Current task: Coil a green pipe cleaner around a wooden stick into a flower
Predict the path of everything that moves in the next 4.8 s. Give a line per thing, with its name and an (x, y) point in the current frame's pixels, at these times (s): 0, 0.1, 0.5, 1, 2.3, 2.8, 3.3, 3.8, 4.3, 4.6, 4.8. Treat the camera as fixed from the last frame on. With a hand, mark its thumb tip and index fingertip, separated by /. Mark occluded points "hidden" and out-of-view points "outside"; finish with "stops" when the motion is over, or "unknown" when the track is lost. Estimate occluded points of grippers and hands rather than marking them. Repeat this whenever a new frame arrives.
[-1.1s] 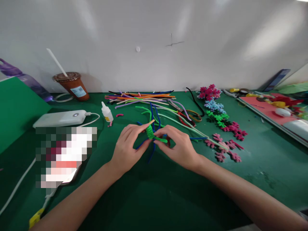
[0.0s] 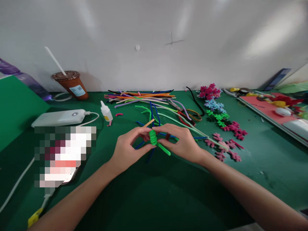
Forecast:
left hand: (153, 146)/(152, 132) (153, 146)/(152, 132) (153, 146)/(152, 133) (152, 144)/(152, 140) (147, 136)/(147, 135) (150, 141)/(152, 141) (152, 142)/(153, 143) (152, 140)/(153, 142) (152, 141)/(153, 142) (153, 142)/(154, 143) (154, 142)/(154, 143)
right hand: (159, 140)/(152, 130) (160, 140)/(153, 130) (160, 141)/(152, 132) (159, 142)/(156, 144) (156, 145)/(152, 142) (159, 132)/(162, 134) (160, 134)/(156, 128) (161, 135)/(158, 130) (161, 136)/(158, 133) (163, 138)/(158, 139) (163, 139)/(158, 140)

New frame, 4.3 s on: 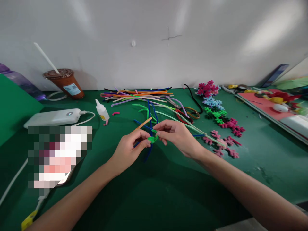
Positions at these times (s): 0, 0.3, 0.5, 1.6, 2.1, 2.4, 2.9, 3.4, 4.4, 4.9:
bright green coiled pipe cleaner: (153, 139) (153, 139) (154, 140) (157, 150) (155, 143) (156, 146) (153, 142) (149, 138) (152, 142) (157, 150)
left hand: (149, 140)/(150, 141) (150, 141)/(151, 142) (151, 141)/(151, 142) (156, 149)/(154, 152) (154, 143)/(151, 147) (154, 145)/(153, 148) (150, 142)/(148, 144) (143, 139)/(145, 141) (146, 142)/(151, 142) (152, 148)/(158, 148)
right hand: (158, 134)/(155, 132) (160, 136)/(155, 138) (160, 137)/(155, 139) (157, 144)/(154, 139) (154, 137)/(155, 140) (154, 141)/(155, 144) (158, 139)/(152, 139) (149, 145)/(154, 151) (154, 135)/(155, 142) (157, 144)/(159, 146)

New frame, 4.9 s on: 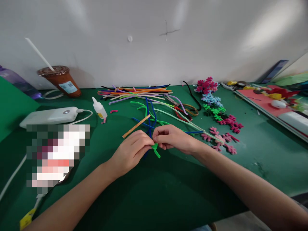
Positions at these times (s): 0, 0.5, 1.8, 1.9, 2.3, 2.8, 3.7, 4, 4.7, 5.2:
bright green coiled pipe cleaner: (154, 147) (152, 141) (148, 136) (148, 136) (149, 136) (149, 134) (148, 133) (148, 136) (151, 140) (150, 138)
left hand: (150, 145)/(155, 146) (148, 141)/(151, 142) (146, 139)/(148, 139) (146, 139)/(148, 139) (148, 141)/(148, 137) (145, 138)/(149, 134) (142, 136)/(147, 134) (144, 137)/(148, 137) stops
right hand: (155, 141)/(157, 143) (158, 138)/(151, 139) (152, 140)/(152, 142) (152, 139)/(153, 144) (155, 137)/(154, 142) (153, 136)/(153, 140) (149, 139)/(149, 143) (151, 141)/(154, 146) (154, 139)/(156, 146) (155, 139)/(160, 147)

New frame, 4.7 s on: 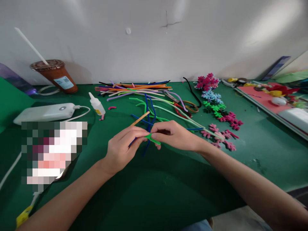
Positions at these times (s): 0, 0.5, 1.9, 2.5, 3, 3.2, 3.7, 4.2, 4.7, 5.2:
bright green coiled pipe cleaner: (150, 137) (149, 135) (153, 140) (148, 138) (149, 137) (149, 133) (149, 138) (148, 132) (149, 136) (147, 129)
left hand: (143, 137)/(149, 136) (144, 135)/(147, 135) (143, 143)/(152, 140) (144, 138)/(149, 137) (150, 137)/(148, 142) (151, 139)/(151, 132) (147, 139)/(150, 139) (149, 138)/(148, 136) (149, 136)/(147, 140) (146, 131)/(144, 133)
right hand: (154, 136)/(155, 142) (155, 135)/(159, 144) (151, 135)/(162, 147) (151, 139)/(159, 146) (156, 138)/(158, 143) (155, 133)/(158, 141) (152, 138)/(159, 145) (154, 135)/(158, 142) (152, 138)/(155, 144) (159, 124)/(156, 124)

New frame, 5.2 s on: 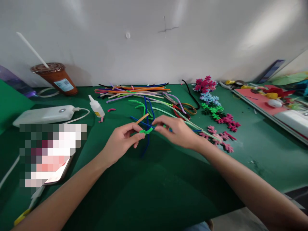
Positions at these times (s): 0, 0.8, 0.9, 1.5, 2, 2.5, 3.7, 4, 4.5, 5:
bright green coiled pipe cleaner: (145, 132) (141, 128) (141, 128) (140, 128) (131, 121) (135, 122) (123, 119) (119, 119) (132, 122) (143, 132)
red-handled scissors: (181, 109) (180, 108) (183, 107) (198, 82) (156, 122) (154, 125) (140, 119) (135, 116) (166, 108) (170, 111)
long pale green pipe cleaner: (188, 122) (188, 122) (188, 116) (176, 139) stops
left hand: (145, 134)/(143, 135) (141, 130)/(138, 132) (140, 130)/(138, 132) (142, 131)/(140, 127) (136, 126)/(133, 126) (138, 127)/(132, 128) (127, 121)/(125, 123) (124, 119)/(121, 122) (131, 124)/(135, 117) (140, 133)/(142, 129)
right hand: (158, 126)/(155, 126) (181, 112)/(183, 109) (182, 109)/(184, 110) (204, 84)/(190, 95) (155, 135)/(160, 120) (152, 139)/(157, 123) (136, 130)/(150, 122) (134, 124)/(150, 117) (164, 114)/(168, 108) (151, 128)/(148, 126)

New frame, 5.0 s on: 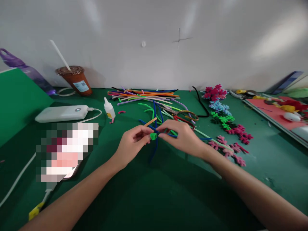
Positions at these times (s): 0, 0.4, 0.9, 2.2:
right hand: (162, 133)/(159, 130) (158, 139)/(160, 141) (160, 137)/(162, 140) (161, 135)/(164, 143)

